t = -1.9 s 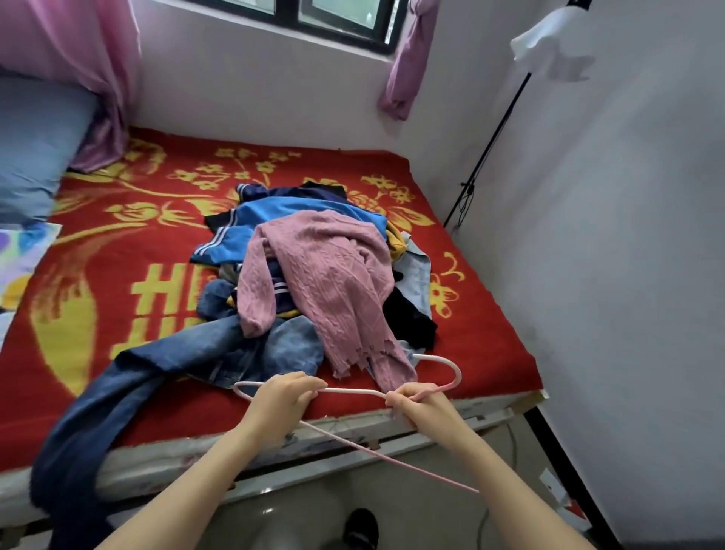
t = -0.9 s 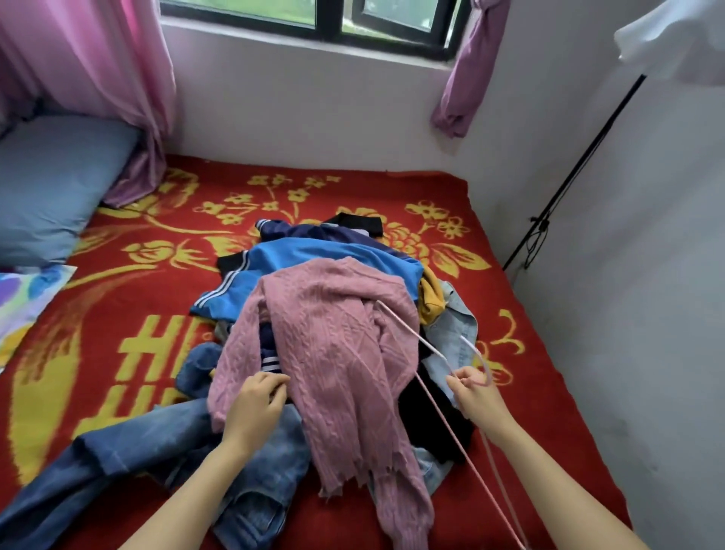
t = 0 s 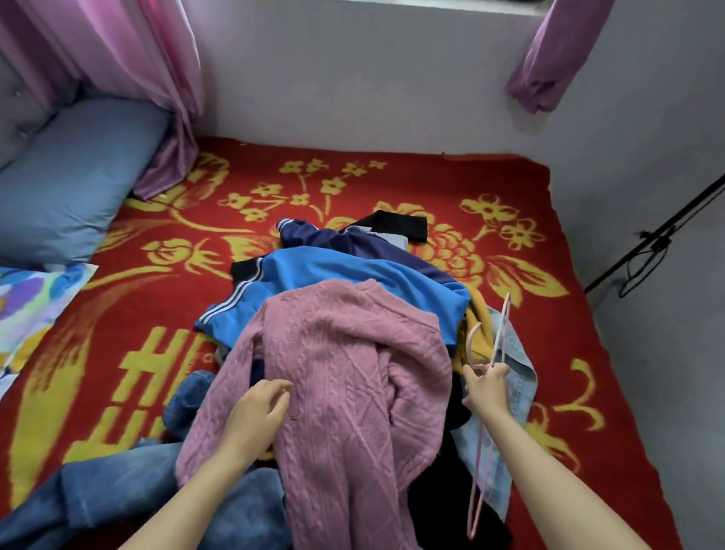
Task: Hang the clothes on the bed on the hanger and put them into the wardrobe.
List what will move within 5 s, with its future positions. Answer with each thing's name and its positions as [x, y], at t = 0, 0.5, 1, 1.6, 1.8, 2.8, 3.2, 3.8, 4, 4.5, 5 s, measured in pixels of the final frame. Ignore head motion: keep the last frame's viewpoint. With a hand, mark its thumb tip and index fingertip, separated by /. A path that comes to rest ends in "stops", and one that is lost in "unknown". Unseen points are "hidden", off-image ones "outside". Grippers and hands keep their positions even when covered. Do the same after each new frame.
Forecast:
light pink clothes hanger: [487, 408] [456, 368] [444, 380] [474, 305] [542, 304] [657, 530] outside outside outside outside outside
pink knit sweater: [346, 391] [346, 391] [344, 393] [350, 438] [356, 523] [420, 540] [415, 510] [420, 501] [425, 507] [429, 542] outside
left hand: [283, 393]/[291, 384] [260, 413]/[268, 402] [263, 415]/[275, 409] [266, 404]/[275, 391] [261, 377]/[258, 350] [307, 449]/[310, 447] [330, 521]/[336, 524] [328, 500]/[331, 497] [336, 517]/[342, 517] [342, 537]/[346, 513] outside
right hand: [466, 369]/[484, 369] [438, 338]/[458, 341] [427, 352]/[440, 349] [438, 338]/[483, 338] [497, 384]/[597, 349] [600, 496]/[675, 519] outside outside outside outside outside

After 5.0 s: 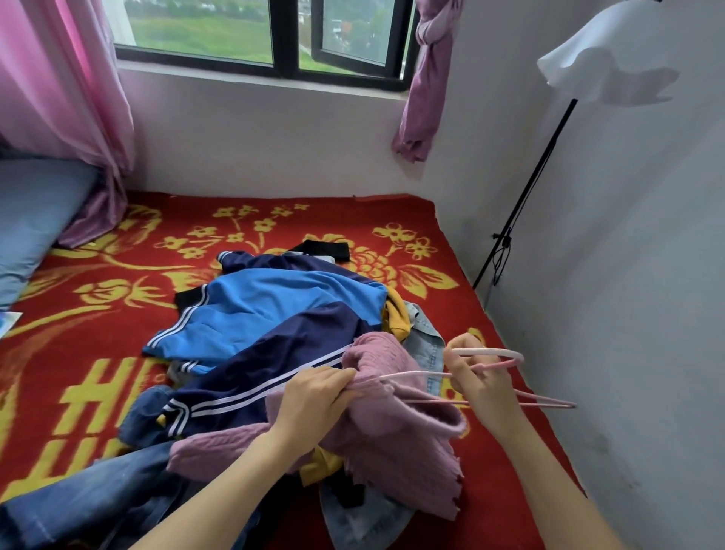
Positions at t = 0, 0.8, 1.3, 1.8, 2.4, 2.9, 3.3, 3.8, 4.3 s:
light pink clothes hanger: [431, 386] [373, 345] [347, 329] [331, 336] [283, 285] [311, 260] [336, 263] [330, 268] [347, 269]
pink knit sweater: [379, 431] [369, 430] [354, 426] [349, 425] [344, 395] [336, 382] [344, 403] [346, 404] [344, 413]
left hand: [358, 383]/[355, 380] [337, 352]/[337, 340] [310, 349]/[316, 330] [300, 348]/[317, 326] [249, 288]/[273, 263] [270, 251]/[270, 233] [300, 264]/[294, 250] [290, 285]/[299, 253] [306, 291]/[317, 264]
right hand: [439, 351]/[443, 364] [425, 348]/[428, 341] [431, 409]/[414, 392] [490, 395]/[500, 381] [520, 345]/[539, 349] [536, 326]/[532, 320] [456, 305]/[460, 299] [444, 320]/[446, 305] [391, 309]/[405, 310]

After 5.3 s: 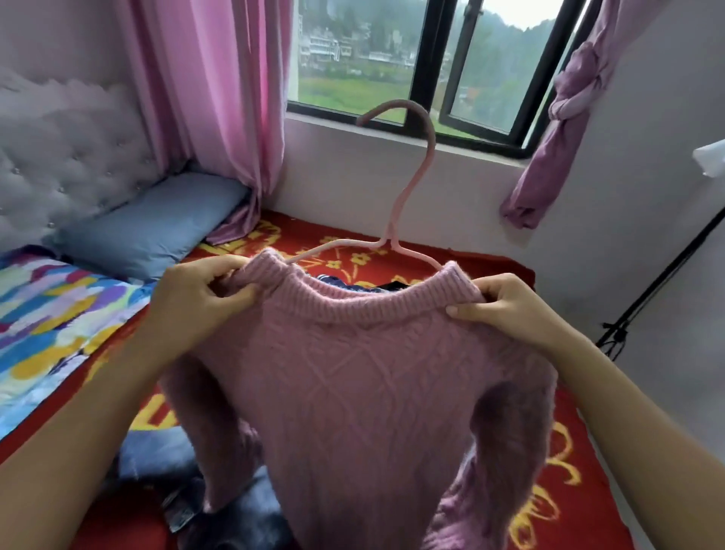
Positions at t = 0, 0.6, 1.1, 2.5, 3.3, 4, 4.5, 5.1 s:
light pink clothes hanger: [389, 245] outside hidden hidden hidden hidden hidden hidden
pink knit sweater: [362, 408] [118, 388] outside hidden hidden hidden hidden hidden
left hand: [262, 286]/[262, 263] outside unknown
right hand: [442, 312]/[453, 316] [167, 244]/[196, 239] outside unknown

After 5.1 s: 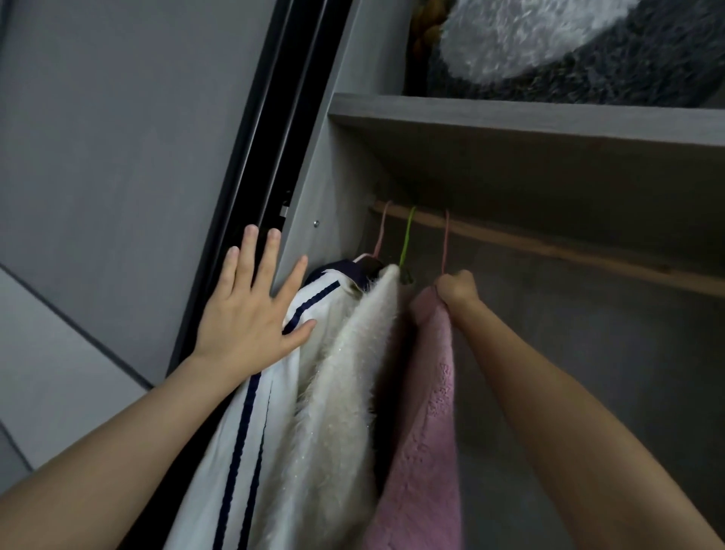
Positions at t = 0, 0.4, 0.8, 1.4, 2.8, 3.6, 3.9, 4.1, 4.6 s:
light pink clothes hanger: [442, 272] [423, 273] [425, 285] [433, 289] hidden hidden hidden hidden hidden
pink knit sweater: [425, 437] [361, 456] [357, 473] outside outside hidden hidden hidden hidden
left hand: [311, 309]/[296, 244] [312, 311]/[296, 248] [313, 314]/[291, 256] [459, 362]/[453, 314] [696, 517]/[673, 423] unknown
right hand: [440, 283]/[444, 281] [412, 282]/[418, 285] [398, 293]/[418, 291] [605, 389]/[625, 366] outside unknown

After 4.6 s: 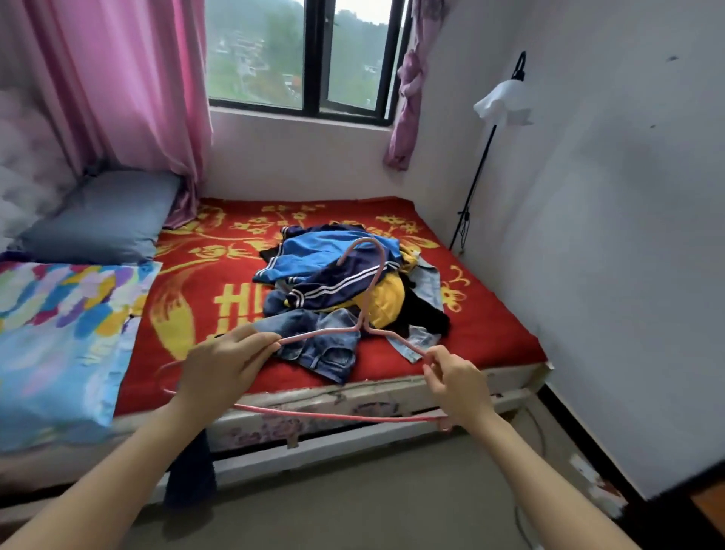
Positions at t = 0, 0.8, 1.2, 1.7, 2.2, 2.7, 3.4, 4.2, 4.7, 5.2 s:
coral pink clothes hanger: [346, 369] [421, 310] [458, 309] [454, 267] [431, 268] [407, 273] [407, 274] [381, 220] [365, 227] [345, 227]
blue and navy track jacket with white stripes: [323, 263] [323, 263] [323, 263] [323, 263] [323, 263] [323, 263] [348, 260] [340, 227] [327, 238] [318, 253]
left hand: [277, 332]/[276, 338] [354, 286]/[354, 266] [354, 274]/[351, 260] [370, 246]/[363, 237] [363, 244]/[354, 238] [352, 252]/[344, 247] [344, 261]/[337, 256] [364, 245]/[355, 228] [327, 220]/[326, 222] [305, 203]/[307, 201]
right hand: [424, 367]/[425, 362] [422, 296]/[434, 312] [456, 295]/[459, 288] [446, 264]/[449, 257] [420, 260]/[424, 257] [395, 262]/[403, 264] [400, 272]/[405, 263] [370, 230]/[378, 229] [356, 223]/[368, 223] [333, 242]/[341, 231]

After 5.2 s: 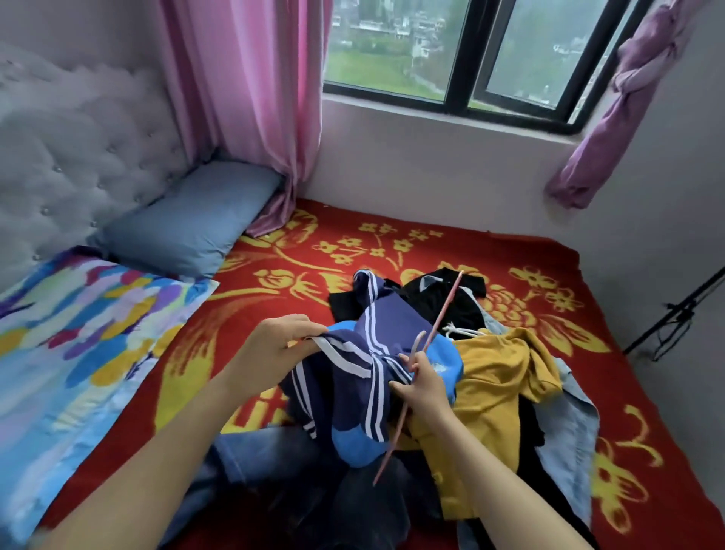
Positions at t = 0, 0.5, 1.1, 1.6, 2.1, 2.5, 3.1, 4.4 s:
coral pink clothes hanger: [417, 369] [395, 344] [479, 199] [397, 369] [360, 370] [378, 367] [373, 368] [377, 421]
blue and navy track jacket with white stripes: [368, 374] [327, 375] [325, 309] [299, 431] [308, 451] [323, 446] [312, 443] [313, 443]
left hand: [324, 336]/[334, 330] [262, 333]/[280, 323] [225, 167]/[228, 125] [220, 357]/[234, 351] [319, 370]/[287, 354] [298, 401]/[299, 351] [286, 381]/[288, 391] [273, 344]/[272, 353]
right hand: [390, 384]/[408, 373] [386, 335]/[395, 335] [454, 190]/[502, 199] [367, 325]/[394, 314] [329, 332]/[357, 322] [350, 329]/[377, 320] [346, 327]/[376, 319] [356, 370]/[348, 378]

